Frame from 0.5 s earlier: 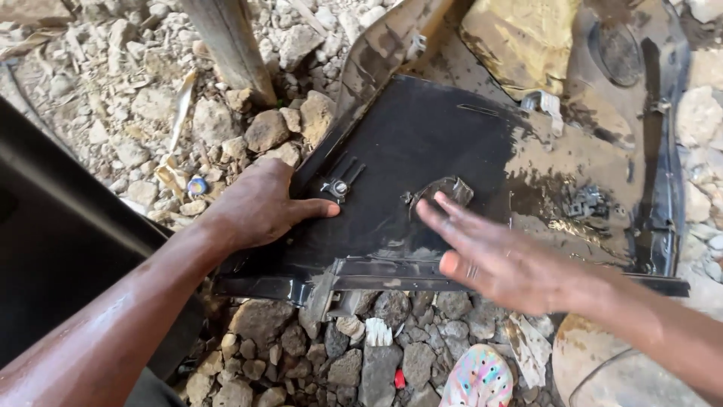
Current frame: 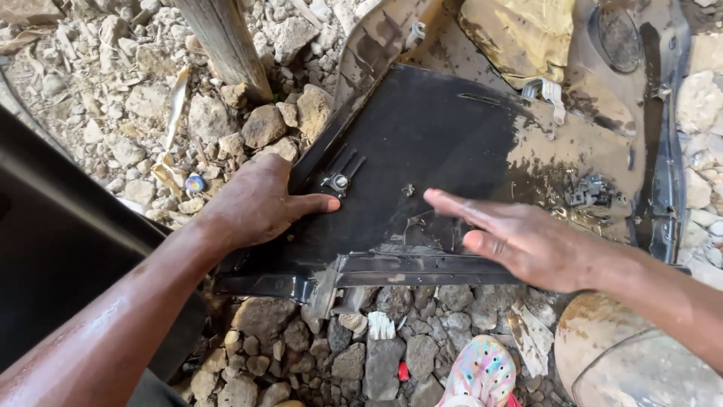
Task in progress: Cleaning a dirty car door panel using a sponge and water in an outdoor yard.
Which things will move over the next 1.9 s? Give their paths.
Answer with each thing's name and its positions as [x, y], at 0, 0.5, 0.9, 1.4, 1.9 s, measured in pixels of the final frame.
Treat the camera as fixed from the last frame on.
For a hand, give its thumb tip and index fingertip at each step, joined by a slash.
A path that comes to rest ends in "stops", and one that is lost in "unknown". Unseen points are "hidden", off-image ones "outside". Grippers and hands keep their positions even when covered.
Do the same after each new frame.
dark wet scrubbing sponge: [445, 228] [420, 211] [386, 228] [433, 192] [420, 178]
left hand: [336, 207]/[277, 199] [338, 205]/[277, 200] [336, 208]/[286, 201] [326, 192]/[285, 204] [324, 191]/[290, 197]
right hand: [474, 236]/[432, 192] [454, 248]/[415, 211] [421, 270]/[383, 221] [435, 247]/[422, 194] [418, 235]/[408, 174]

